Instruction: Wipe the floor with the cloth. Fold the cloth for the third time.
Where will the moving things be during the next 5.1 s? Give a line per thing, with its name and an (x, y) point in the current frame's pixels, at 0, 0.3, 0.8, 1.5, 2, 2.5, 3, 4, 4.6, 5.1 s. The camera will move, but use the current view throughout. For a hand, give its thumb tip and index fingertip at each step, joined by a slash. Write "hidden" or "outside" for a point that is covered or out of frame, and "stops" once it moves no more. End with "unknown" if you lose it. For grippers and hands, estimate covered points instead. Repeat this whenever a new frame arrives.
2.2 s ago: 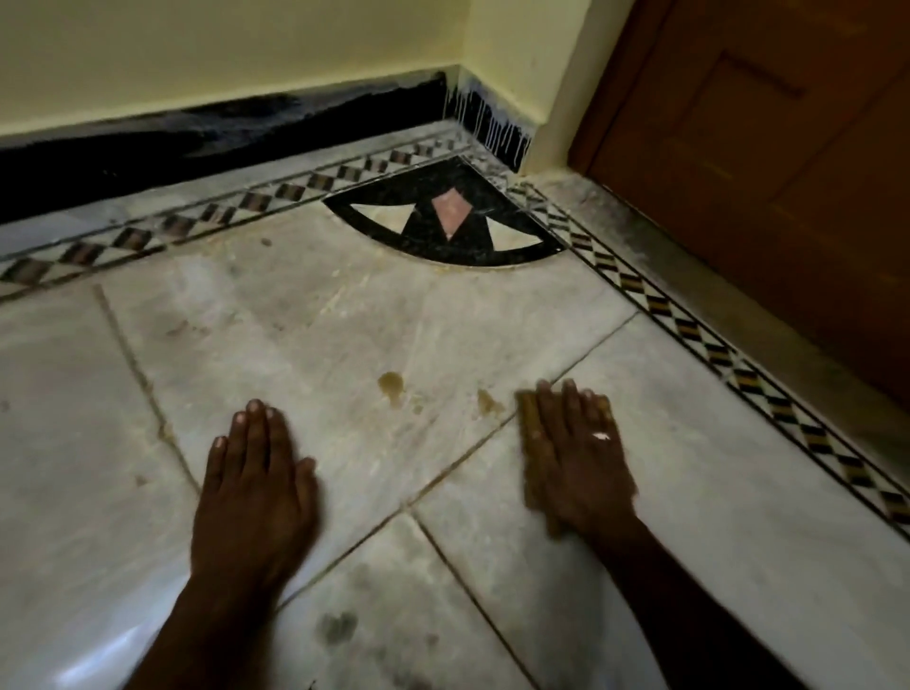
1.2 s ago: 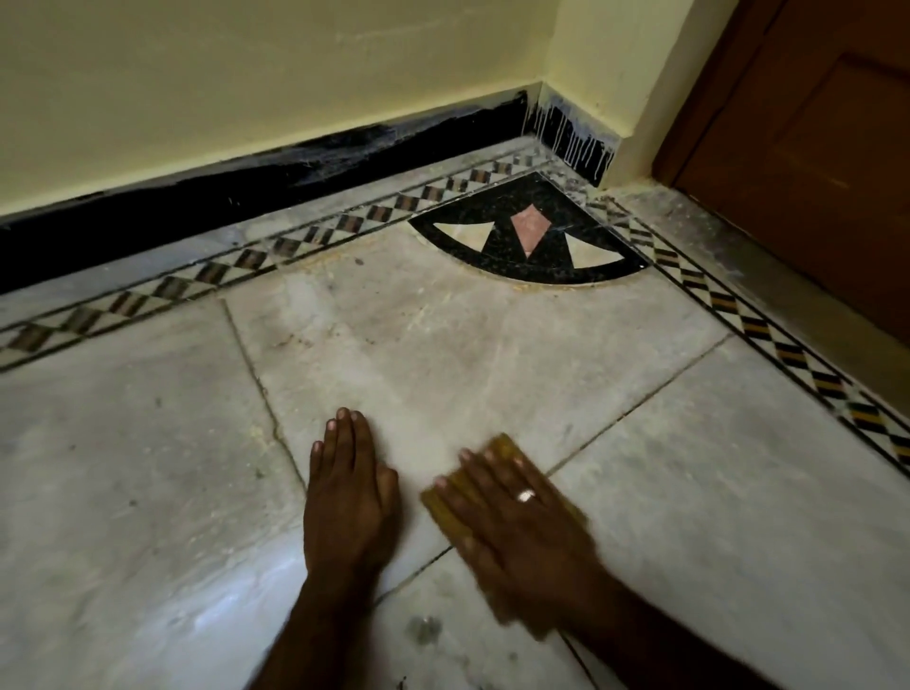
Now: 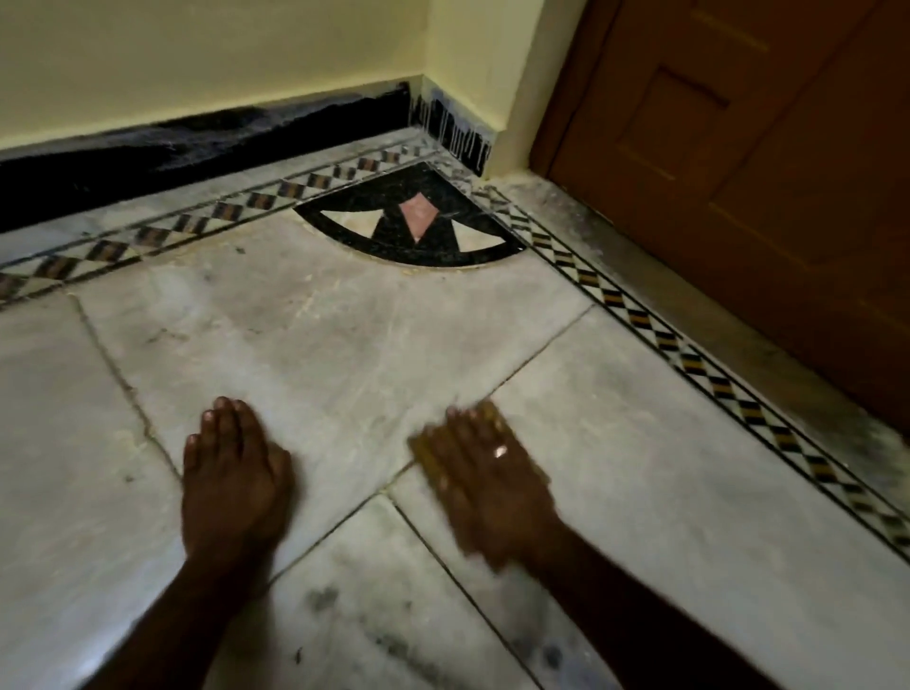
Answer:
mustard yellow patterned cloth: (476, 472) (637, 504) (450, 638) (273, 665) outside outside hidden hidden hidden hidden
left hand: (271, 449)/(236, 418) (251, 511)/(226, 457) outside/(73, 662) outside outside unknown
right hand: (452, 482)/(431, 430) (612, 503)/(612, 449) (429, 667)/(393, 614) (253, 685)/(182, 652) outside outside unknown

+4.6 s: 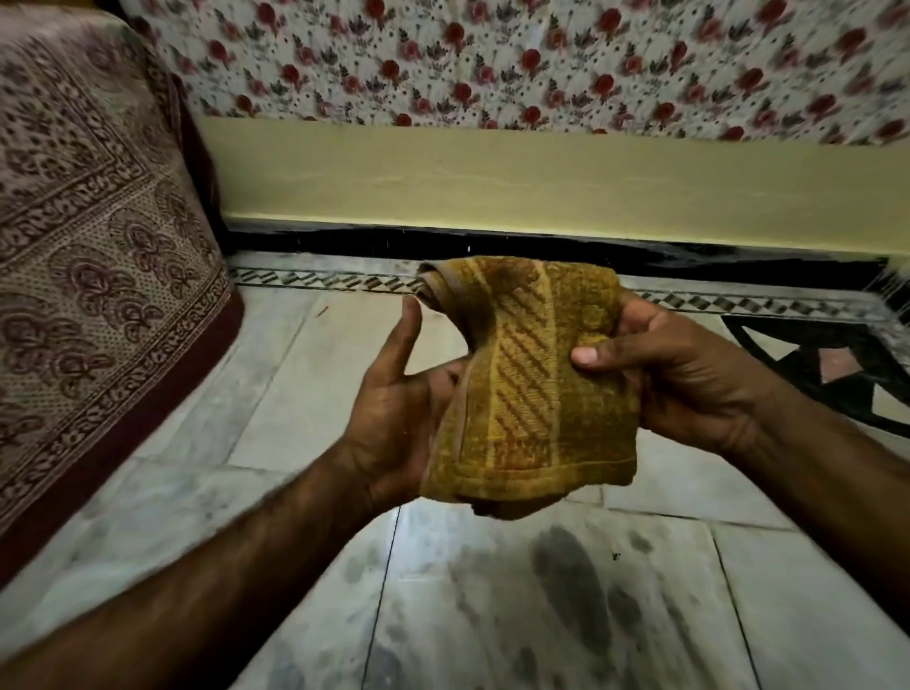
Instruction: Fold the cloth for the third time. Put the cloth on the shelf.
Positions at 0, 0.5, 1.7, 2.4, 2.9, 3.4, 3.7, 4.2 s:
mustard yellow patterned cloth: (535, 381) (511, 395) (504, 395) (501, 226) hidden hidden hidden hidden
left hand: (426, 306)/(519, 355) (476, 382)/(440, 305) (446, 331)/(422, 330) (483, 254)/(468, 178) unknown
right hand: (568, 369)/(544, 305) (566, 381)/(583, 316) (536, 353)/(562, 333) (539, 247)/(542, 163) unknown

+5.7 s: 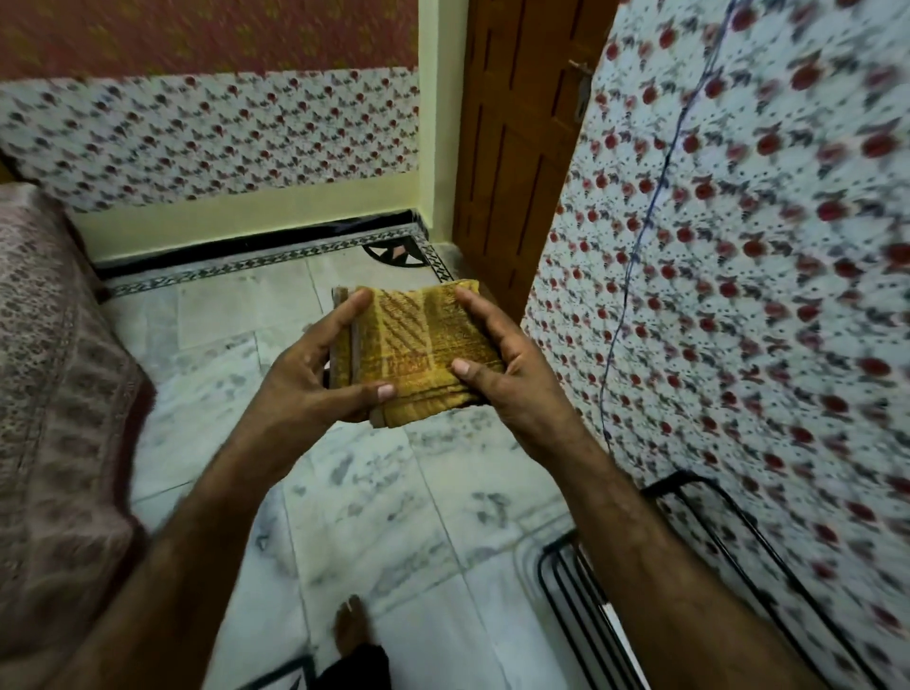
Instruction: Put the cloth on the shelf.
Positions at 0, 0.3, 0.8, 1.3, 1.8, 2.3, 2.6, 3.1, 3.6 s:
mustard yellow patterned cloth: (415, 353) (511, 403) (695, 440) (824, 508) (848, 634) outside outside outside outside
left hand: (391, 393)/(368, 293) (489, 445)/(471, 332) (656, 465)/(662, 364) (771, 511)/(804, 438) (800, 630)/(835, 574) outside/(798, 673) outside outside (783, 672)/(780, 626)
right hand: (460, 364)/(456, 289) (550, 416)/(567, 341) (716, 465)/(758, 393) (850, 551)/(896, 501) outside outside outside outside outside

